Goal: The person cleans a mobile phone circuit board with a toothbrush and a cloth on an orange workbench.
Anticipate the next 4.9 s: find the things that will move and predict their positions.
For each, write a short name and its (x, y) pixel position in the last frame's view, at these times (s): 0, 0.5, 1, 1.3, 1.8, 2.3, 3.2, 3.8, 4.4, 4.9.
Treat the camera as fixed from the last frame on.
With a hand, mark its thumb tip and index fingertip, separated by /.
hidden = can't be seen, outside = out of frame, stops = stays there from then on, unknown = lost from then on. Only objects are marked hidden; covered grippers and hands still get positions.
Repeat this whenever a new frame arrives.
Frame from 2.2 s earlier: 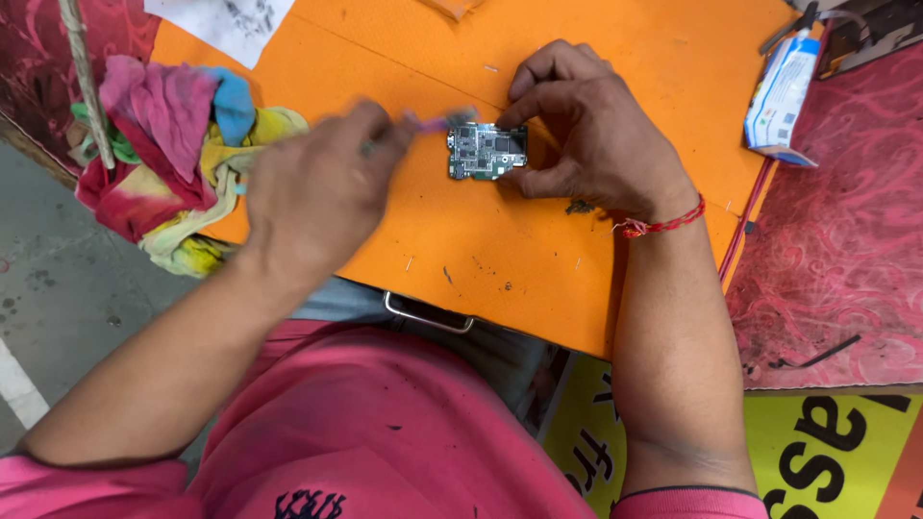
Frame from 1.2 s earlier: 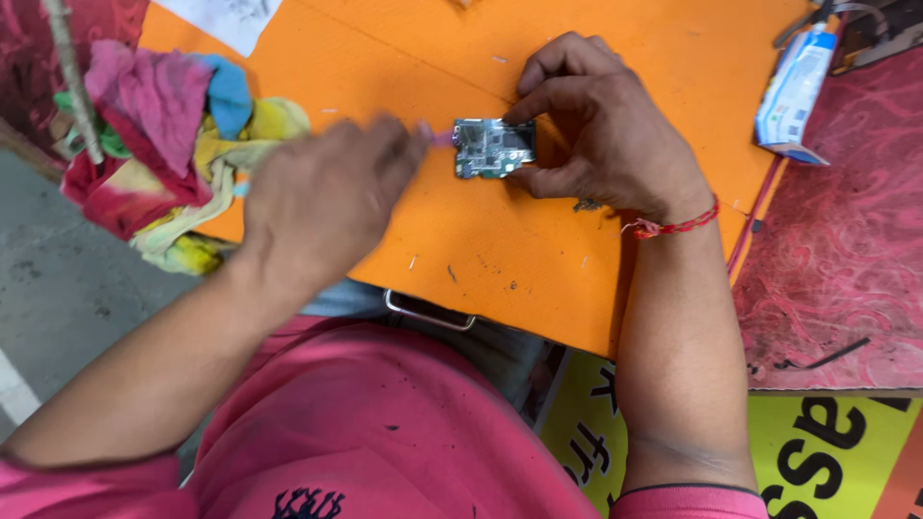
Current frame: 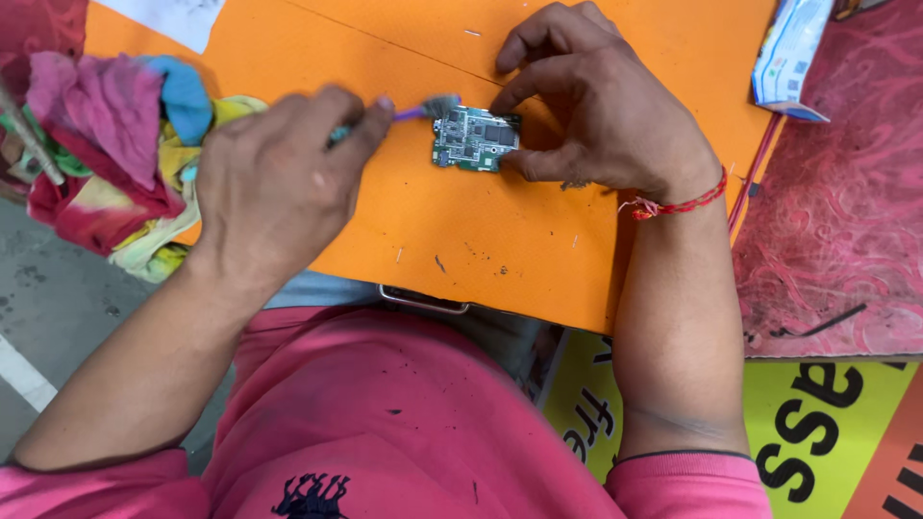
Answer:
purple and teal toothbrush: (375, 121) (377, 120) (391, 123) (396, 137) (403, 137) (417, 175) (378, 144) (408, 194) (391, 154) (388, 168)
green phone circuit board: (476, 138) (477, 145) (474, 148) (475, 149) (475, 155) (471, 156) (470, 158) (473, 150) (471, 154) (465, 158)
left hand: (373, 152)/(399, 130) (376, 143)/(396, 124) (387, 143)/(401, 133) (385, 163)/(425, 142) (392, 164)/(434, 136) (398, 180)/(443, 157) (365, 171)/(409, 143) (367, 188)/(408, 157) (372, 185)/(418, 155) (371, 181)/(411, 157)
right hand: (513, 159)/(497, 113) (515, 160)/(500, 114) (521, 164)/(511, 124) (522, 163)/(511, 126) (519, 170)/(510, 132) (521, 169)/(503, 132) stops

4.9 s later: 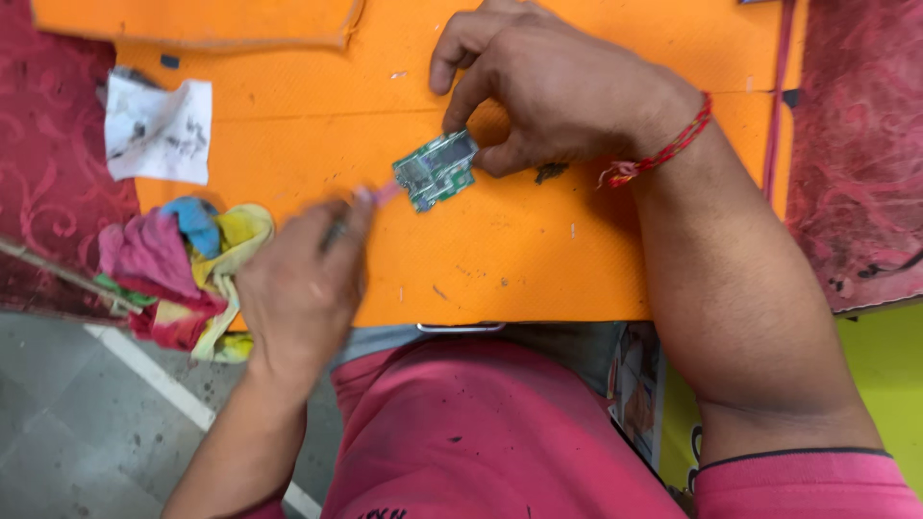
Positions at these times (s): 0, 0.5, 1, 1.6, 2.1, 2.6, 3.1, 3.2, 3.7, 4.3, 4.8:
purple and teal toothbrush: (363, 209) (362, 210) (359, 203) (376, 224) (370, 214) (359, 199) (352, 197) (382, 220) (362, 203) (391, 197) (384, 171)
green phone circuit board: (436, 170) (436, 173) (439, 166) (436, 167) (442, 168) (449, 168) (441, 172) (442, 177) (447, 175) (455, 157) (457, 153)
left hand: (358, 224)/(375, 193) (359, 230)/(375, 192) (363, 233)/(380, 194) (359, 229)/(372, 193) (357, 232)/(375, 199) (356, 222)/(371, 187) (355, 228)/(372, 192) (374, 245)/(394, 203) (362, 226)/(379, 186) (378, 218)/(395, 176) (383, 206)/(404, 163)
right hand: (486, 162)/(459, 134) (489, 162)/(463, 135) (486, 159)/(461, 134) (489, 164)/(462, 137) (490, 165)/(463, 138) (496, 168)/(467, 135) (489, 170)/(460, 137) (493, 170)/(464, 137) (496, 170)/(465, 134) (507, 146)/(472, 121) (486, 151)/(447, 124)

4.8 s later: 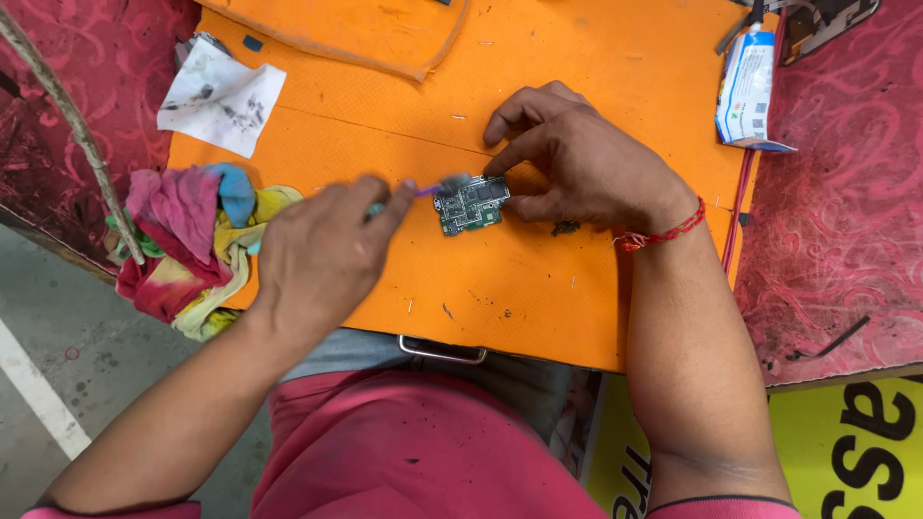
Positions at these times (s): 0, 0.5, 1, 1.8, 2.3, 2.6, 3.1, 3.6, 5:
purple and teal toothbrush: (399, 200) (416, 226) (585, 101) (533, 264) (523, 270) (556, 245) (570, 232) (554, 246) (538, 302)
green phone circuit board: (470, 203) (463, 203) (485, 188) (464, 190) (480, 203) (485, 222) (481, 216) (481, 226) hidden
left hand: (388, 230)/(420, 198) (398, 249)/(425, 210) (555, 123)/(568, 58) (447, 233)/(492, 149) (454, 249)/(497, 164) (455, 255)/(501, 179) (451, 252)/(495, 166) (449, 248)/(423, 195) unknown
right hand: (497, 209)/(472, 179) (503, 202)/(483, 176) (579, 189)/(566, 139) (548, 295)/(535, 233) (559, 295)/(538, 243) (573, 286)/(544, 238) (574, 288)/(548, 243) (566, 287)/(543, 251) (550, 335)/(531, 273)

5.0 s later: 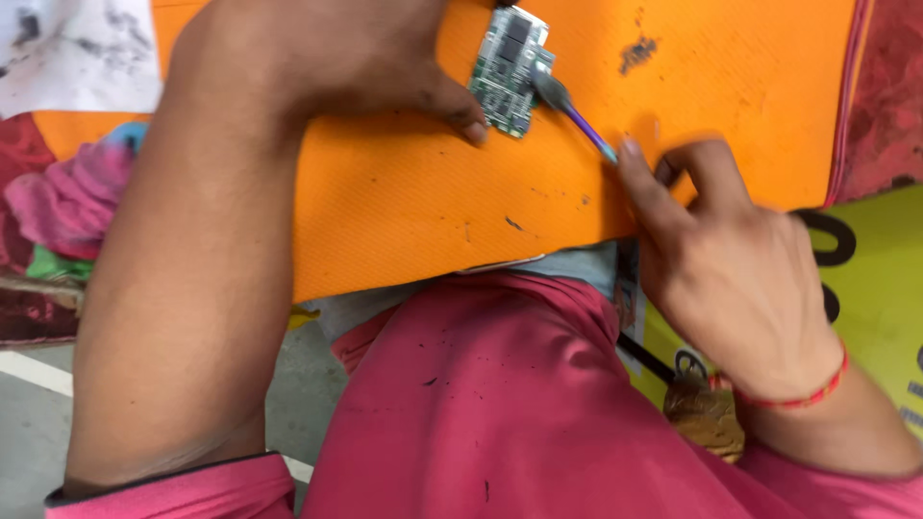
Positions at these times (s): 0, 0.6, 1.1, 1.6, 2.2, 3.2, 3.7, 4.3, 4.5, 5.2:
purple and teal toothbrush: (623, 169) (593, 172) (612, 116) (632, 79) (621, 98) (629, 99) (614, 110) (655, 161) (599, 138) (615, 135)
green phone circuit board: hidden (537, 63) (520, 76) (514, 79) (517, 76) (522, 85) (524, 86) (527, 72) (532, 80) (523, 82)
right hand: (645, 209)/(611, 131) (635, 221)/(605, 154) (626, 190)/(608, 121) (655, 130)/(608, 74) (657, 140)/(610, 82) (651, 171)/(610, 101) (656, 177)/(606, 114) (671, 204)/(633, 142) (654, 192)/(620, 121) (654, 152)/(612, 91)

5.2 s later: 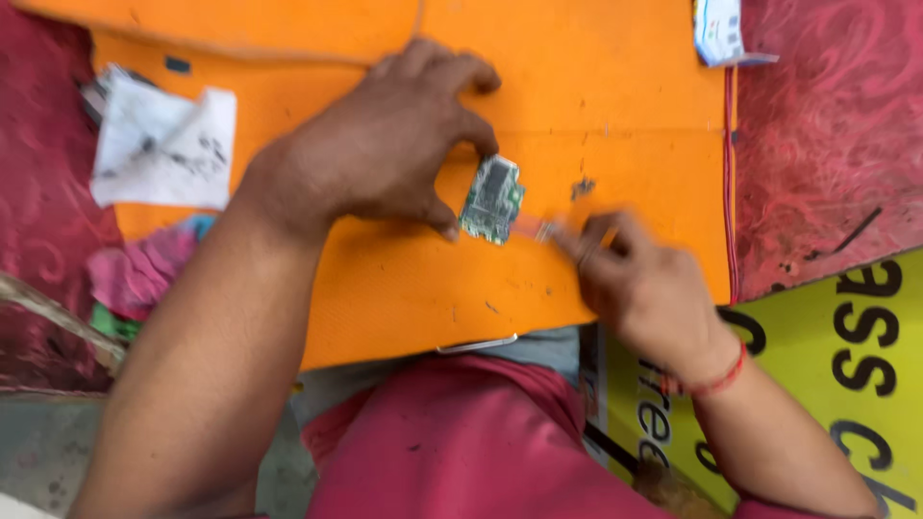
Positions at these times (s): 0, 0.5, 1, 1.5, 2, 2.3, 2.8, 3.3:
purple and teal toothbrush: (560, 236) (571, 211) (553, 253) (544, 216) (575, 242) (573, 214) (569, 208) (554, 213)
left hand: (448, 230)/(492, 152) (460, 237)/(485, 156) (458, 241)/(470, 168) (469, 244)/(480, 161) (458, 251)/(473, 173) (453, 251)/(480, 172) (455, 249)/(477, 172) (457, 242)/(488, 151)
right hand: (588, 249)/(555, 207) (593, 244)/(562, 201) (585, 291)/(551, 236) (591, 250)/(556, 202) (590, 268)/(563, 218) (597, 267)/(561, 220) (599, 266)/(564, 222) (590, 252)/(557, 202)

